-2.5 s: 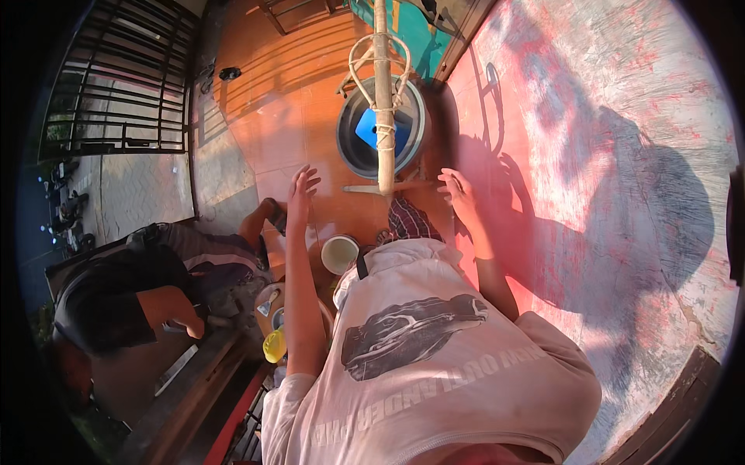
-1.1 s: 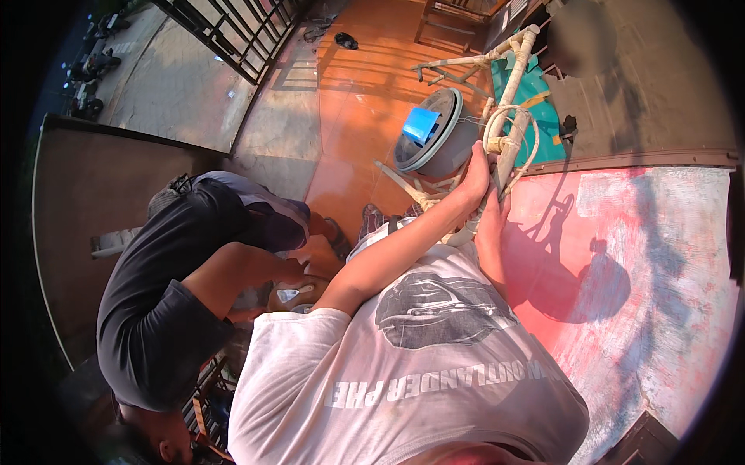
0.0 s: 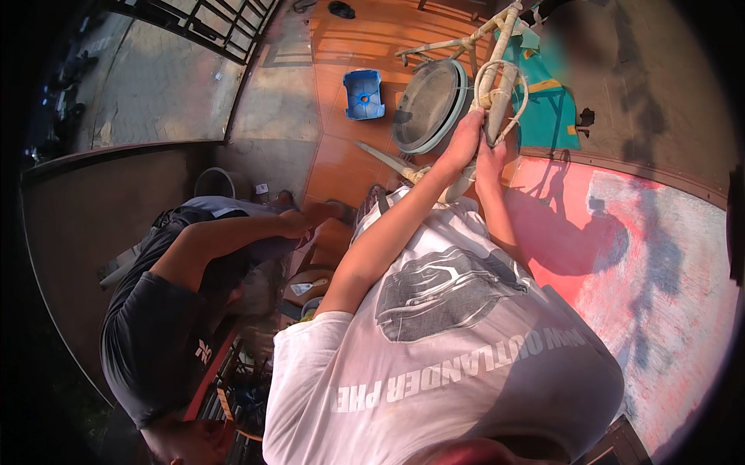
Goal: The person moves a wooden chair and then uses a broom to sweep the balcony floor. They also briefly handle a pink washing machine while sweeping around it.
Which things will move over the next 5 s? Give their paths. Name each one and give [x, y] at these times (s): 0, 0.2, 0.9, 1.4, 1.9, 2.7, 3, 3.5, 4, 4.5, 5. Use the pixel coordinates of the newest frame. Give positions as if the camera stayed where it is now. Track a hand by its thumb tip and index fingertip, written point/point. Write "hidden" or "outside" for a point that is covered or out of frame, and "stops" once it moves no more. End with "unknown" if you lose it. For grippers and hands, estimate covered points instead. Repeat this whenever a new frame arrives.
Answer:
rattan rack frame: [491, 76] [500, 67] [501, 91] [501, 50] [501, 50] [501, 50] [501, 50] [501, 50] [501, 50] [501, 50] [516, 67]
gray plastic basin: [431, 108] [435, 102] [433, 94] [433, 94] [434, 93] [430, 90] [403, 97] [394, 108] [396, 94] stops
small blue plastic stool: [364, 94] [364, 94] [364, 94] [364, 94] [364, 94] [357, 82] [341, 58] [378, 92] [382, 100] [386, 94] [386, 94]
left hand: [477, 106]/[491, 115] [487, 97]/[496, 111] [251, 117]/[256, 121] [293, 46]/[297, 50] [343, 76]/[340, 75] [335, 85]/[327, 90] [311, 69]/[306, 73] [352, 88]/[346, 92] [361, 99]/[353, 101] [298, 73]/[300, 77] [214, 108]/[219, 110]
right hand: [478, 125]/[484, 124] [485, 108]/[491, 108] [490, 139]/[518, 150] [426, 92]/[449, 82] [455, 103]/[480, 107] [451, 107]/[467, 106] [432, 118]/[448, 120] [428, 130]/[442, 134] [403, 132]/[406, 130] [472, 57]/[498, 54] [499, 71]/[517, 79]

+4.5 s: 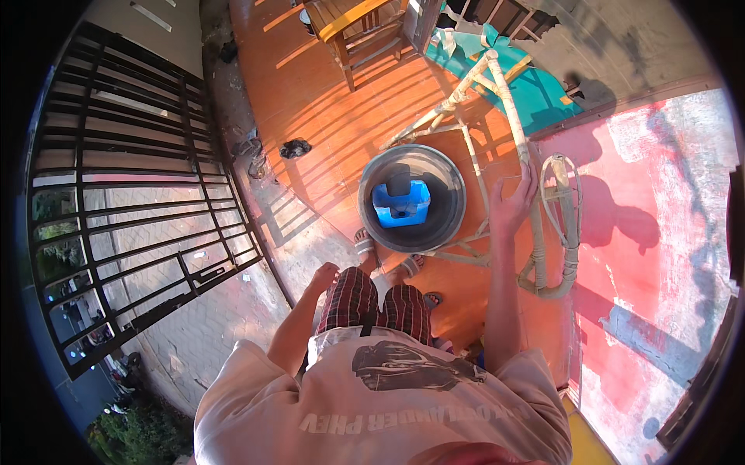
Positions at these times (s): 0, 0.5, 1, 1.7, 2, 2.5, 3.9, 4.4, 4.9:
rattan rack frame: [520, 145] [515, 125] [502, 152] [458, 131] [459, 111] [406, 89] stops
left hand: [335, 269]/[338, 269] [293, 344]/[297, 340] [289, 311]/[292, 306] [274, 311]/[279, 308] [233, 166]/[237, 165] [239, 130]/[244, 132] [204, 29]/[205, 38] [209, 11]/[210, 20] [217, 8]/[222, 13]
right hand: [500, 184]/[522, 165] [510, 148]/[527, 140] [503, 181]/[518, 163] [472, 165]/[487, 158] [487, 147]/[500, 143] [482, 170]/[504, 164] outside outside outside

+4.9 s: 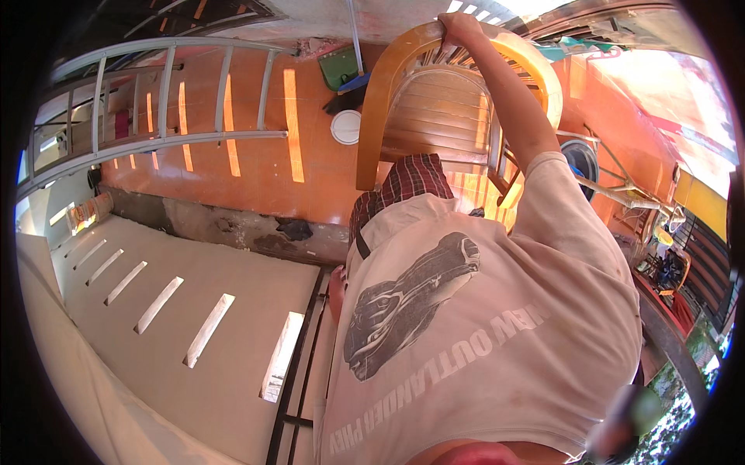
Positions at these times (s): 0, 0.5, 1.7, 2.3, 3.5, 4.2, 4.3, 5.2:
wooden armchair: [445, 110] [438, 156] [423, 201] [434, 168] [430, 106] [428, 110] [430, 112] [427, 138]
left hand: [340, 271]/[342, 263] [317, 232]/[312, 221] [391, 294]/[395, 291] [400, 260]/[403, 252] [360, 151]/[340, 147] [367, 158]/[345, 152] stops
right hand: [449, 47]/[444, 26] [437, 144]/[433, 123] [467, 300]/[461, 289] [482, 270]/[484, 254] [533, 93]/[549, 100] [505, 152]/[527, 153] [504, 153]/[524, 155] [518, 177]/[530, 176]

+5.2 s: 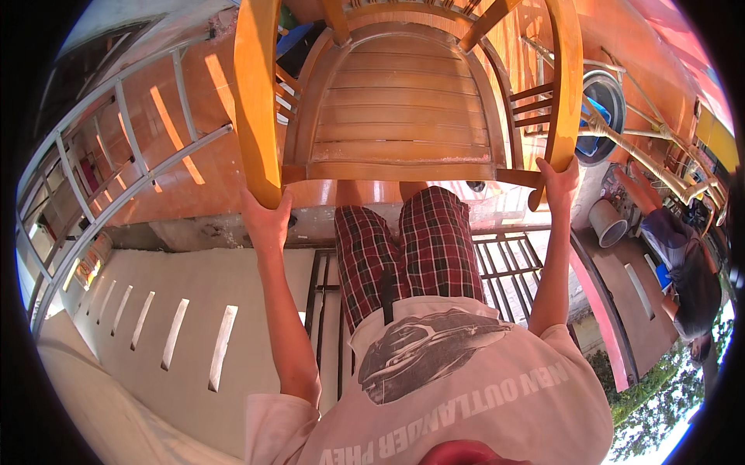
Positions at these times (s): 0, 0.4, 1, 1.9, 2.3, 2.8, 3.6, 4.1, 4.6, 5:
wooden armchair: [402, 93] [401, 98] [406, 103] [417, 101] [421, 96] [423, 83] [387, 88] [402, 90] [411, 77] [420, 90]
blue broom with black bristles: [293, 38] [293, 38] [293, 38] [293, 38] [293, 38] [293, 38] [293, 38] [238, 77] [218, 53] [221, 98]
left hand: [290, 187]/[260, 186] [288, 153]/[253, 154] [289, 151]/[259, 153] [299, 149]/[268, 149] [301, 147]/[270, 148] [310, 143]/[278, 142] [320, 151]/[280, 142] [321, 147]/[282, 138] [313, 146]/[276, 143] [310, 134]/[282, 125]
right hand: [541, 158]/[559, 152] [542, 150]/[572, 147] [417, 174]/[427, 152] [402, 129]/[416, 106] [394, 109]/[404, 87] [401, 91]/[418, 71] outside [166, 66]/[175, 52] outside outside/[420, 444]

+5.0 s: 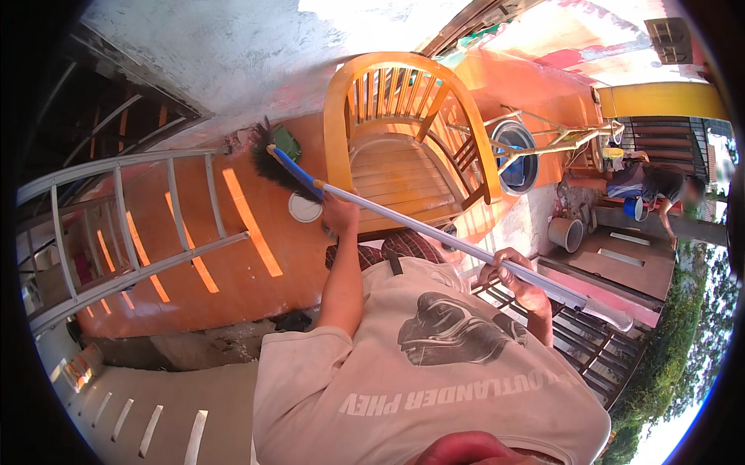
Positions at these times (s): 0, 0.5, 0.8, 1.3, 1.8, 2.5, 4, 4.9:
blue broom with black bristles: [296, 171] [253, 194] [301, 199] [353, 214] [352, 70] [400, 160] [509, 226] [450, 183]
left hand: [352, 194]/[332, 191] [313, 190]/[315, 196] [388, 207]/[384, 216] [417, 233]/[414, 238] [324, 232]/[327, 226] [314, 283]/[315, 281] [324, 247]/[321, 241] [323, 266]/[323, 264]
right hand: [498, 275]/[493, 268] [484, 291]/[475, 286] [480, 289]/[486, 265] [486, 301]/[480, 292] [438, 162]/[431, 162] [489, 269]/[485, 263] [529, 280]/[529, 272] [520, 298]/[515, 286]

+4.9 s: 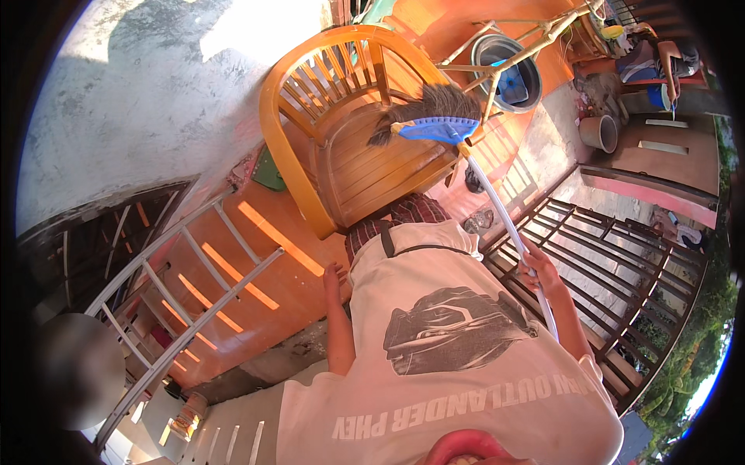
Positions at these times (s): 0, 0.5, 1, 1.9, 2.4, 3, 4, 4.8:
blue broom with black bristles: [440, 130] [422, 190] [421, 180] [396, 170] [391, 136] [383, 149] [361, 177] [352, 159]
left hand: [333, 265]/[336, 261] [328, 242]/[331, 238] [338, 299]/[340, 297] [325, 257]/[327, 251] [323, 227]/[324, 219] [335, 225]/[337, 216] [353, 289]/[352, 284] [345, 292]/[346, 286]
right hand: [524, 252]/[520, 236] [506, 286]/[503, 274] [524, 257]/[521, 250] [506, 210]/[503, 209] [478, 200]/[476, 193] [482, 195]/[479, 189] [468, 202]/[461, 194] [452, 183]/[449, 178]

